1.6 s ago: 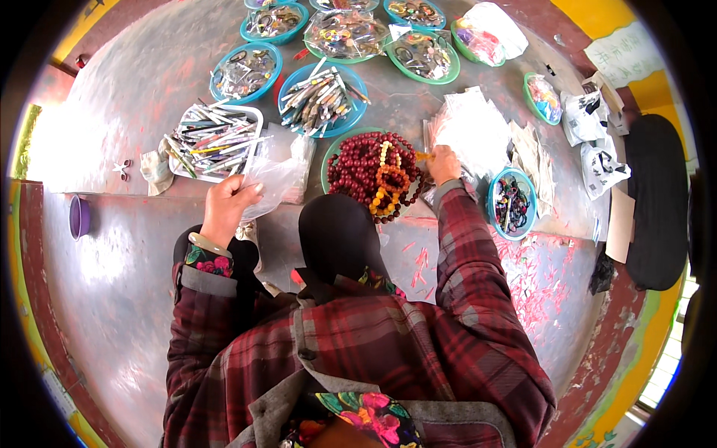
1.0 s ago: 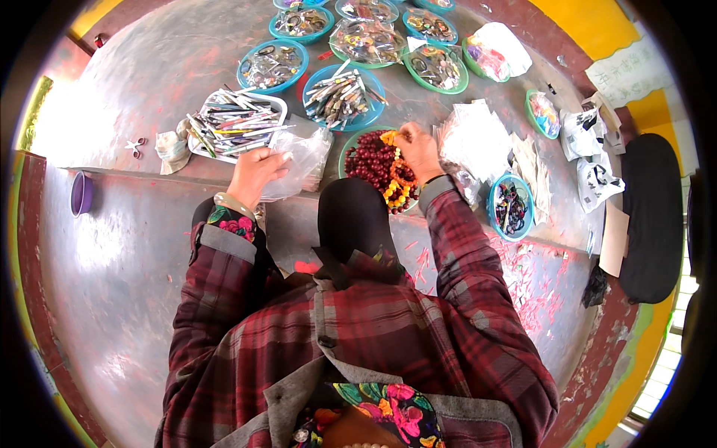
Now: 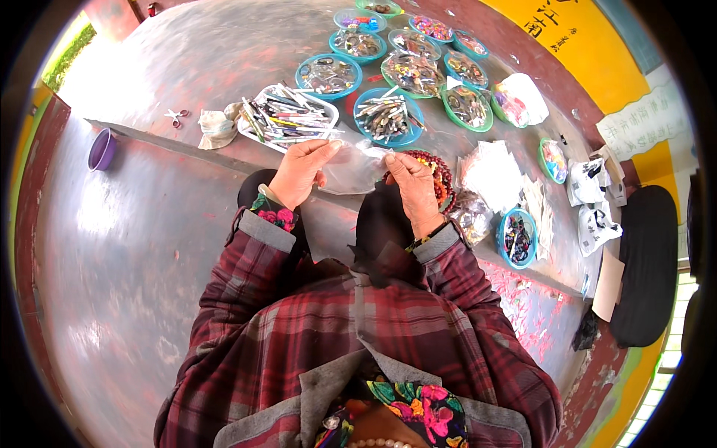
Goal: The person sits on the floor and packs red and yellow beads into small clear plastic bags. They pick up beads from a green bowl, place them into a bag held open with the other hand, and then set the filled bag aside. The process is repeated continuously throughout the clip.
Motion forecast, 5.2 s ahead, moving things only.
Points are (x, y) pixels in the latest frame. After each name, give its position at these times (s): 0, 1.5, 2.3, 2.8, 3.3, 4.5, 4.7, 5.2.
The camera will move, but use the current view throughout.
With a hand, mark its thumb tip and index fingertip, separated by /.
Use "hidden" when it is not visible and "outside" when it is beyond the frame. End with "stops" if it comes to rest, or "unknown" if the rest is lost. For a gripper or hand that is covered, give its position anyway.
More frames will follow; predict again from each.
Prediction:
bunch of empty clear plastic bags: (352, 167) (370, 180) (281, 144) (282, 143) (293, 146) (305, 148) stops
small clear zip bag: (470, 213) (470, 213) (470, 213) (470, 213) (470, 213) (438, 184) (435, 183) (431, 179)
dark red bead bracelet: hidden hidden hidden hidden (467, 211) (440, 196) (437, 194) (435, 186)
left hand: (331, 145)/(341, 147) (320, 159)/(335, 158) (238, 140)/(247, 134) (242, 140)/(249, 133) (249, 140)/(255, 135) (258, 140)/(264, 133) stops
right hand: (389, 158)/(381, 158) (407, 171)/(400, 159) (473, 240)/(472, 239) (474, 227)/(474, 229) (481, 216)/(483, 213) (461, 203)/(458, 202) (452, 204)/(449, 204) (453, 197)/(454, 197)

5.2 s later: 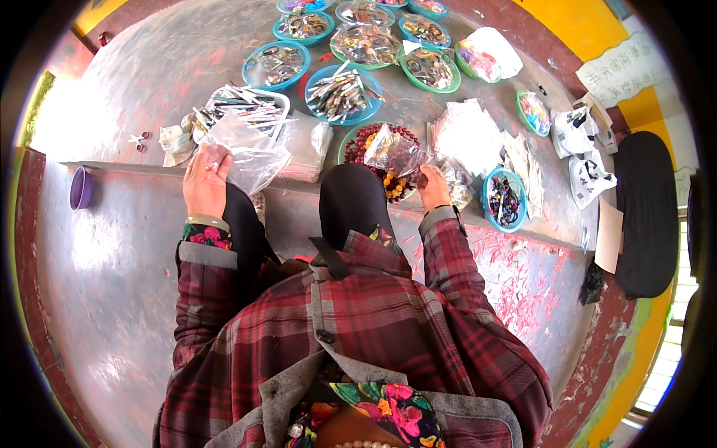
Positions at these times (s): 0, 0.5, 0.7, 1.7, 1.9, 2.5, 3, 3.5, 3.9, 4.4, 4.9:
bunch of empty clear plastic bags: (250, 152) (249, 154) (250, 155) (251, 155) (250, 155) (250, 155) (251, 155) (255, 155) (266, 157) (268, 181) (281, 179)
small clear zip bag: (394, 152) (391, 157) (390, 158) (396, 155) (393, 153) (403, 151) (398, 136) (378, 134) (296, 188) (273, 185) hidden
dark red bead bracelet: (402, 159) (395, 164) (394, 166) (395, 160) (395, 161) (402, 157) (392, 145) hidden hidden hidden hidden
left hand: (200, 154)/(206, 146) (200, 155)/(206, 147) (201, 153)/(206, 146) (202, 152)/(208, 146) (202, 151)/(208, 145) (204, 152)/(209, 145) (205, 151)/(212, 145) (210, 149)/(218, 142) (230, 141)/(247, 136) (259, 160)/(270, 153) (261, 164)/(269, 161)
right hand: (424, 167)/(425, 167) (409, 158)/(412, 159) (408, 156)/(410, 155) (413, 140)/(408, 133) (413, 140)/(407, 134) (415, 128)/(418, 129) (410, 116)/(416, 115) (399, 99)/(403, 98) (287, 151)/(278, 150) (271, 157)/(265, 149) (289, 160)/(286, 145)

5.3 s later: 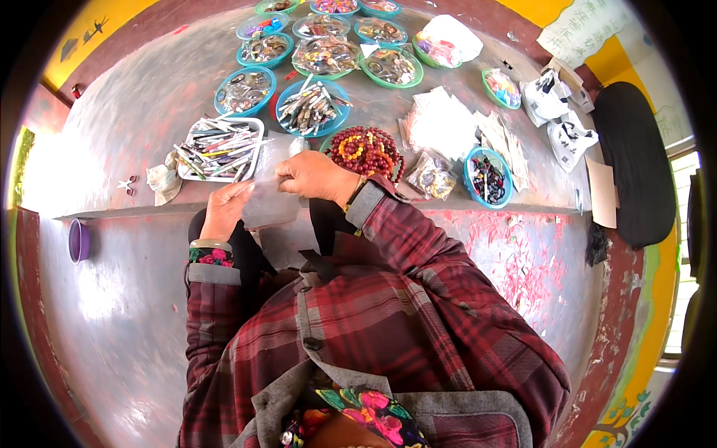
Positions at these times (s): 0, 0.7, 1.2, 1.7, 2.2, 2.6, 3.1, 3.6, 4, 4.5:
bunch of empty clear plastic bags: (269, 196) (239, 175) (248, 177) (252, 179) (250, 183) (252, 181) stops
small clear zip bag: (431, 175) (431, 175) (431, 175) (431, 175) (423, 176) (425, 174) (429, 168) (369, 159) stops
tan bead bracelet: (437, 179) (437, 179) (437, 179) (437, 179) (428, 183) (429, 180) (438, 170) (379, 158) (379, 159) (373, 159)
left hand: (250, 190)/(255, 186) (207, 184)/(211, 176) (212, 182)/(215, 176) (217, 183)/(222, 177) (217, 183)/(222, 179) (219, 183)/(224, 178) (222, 181)/(226, 176) (226, 180)/(230, 175) (228, 177)/(235, 172) (229, 177)/(236, 173)
right hand: (284, 189)/(283, 181) (423, 162)/(423, 161) (442, 189)/(442, 193) (447, 187)/(445, 188) (440, 185)/(437, 182) (427, 195)/(429, 188) (442, 174)/(440, 166) (388, 149)/(384, 147) (391, 146)/(387, 146) (385, 138)/(382, 138)

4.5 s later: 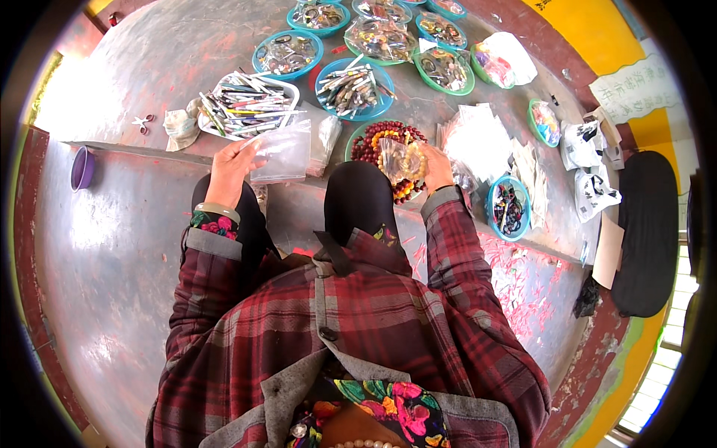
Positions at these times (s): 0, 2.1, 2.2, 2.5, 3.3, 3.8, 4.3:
bunch of empty clear plastic bags: (280, 153) (294, 168) (290, 172) (281, 173) (284, 169) (279, 172) (290, 167)
small clear zip bag: (401, 160) (294, 168) (292, 171) (283, 166) (287, 161) (279, 158) (291, 164)
left hand: (253, 145)/(261, 141) (268, 142)/(278, 138) (272, 146)/(280, 141) (269, 150)/(272, 138) (265, 137)/(274, 137) (245, 132)/(269, 136) (275, 151)/(279, 148)
right hand: (423, 143)/(419, 142) (288, 144)/(271, 121) (283, 143)/(267, 120) (297, 145)/(293, 127) (321, 135)/(320, 131) (311, 139)/(309, 137) (318, 127)/(319, 120)

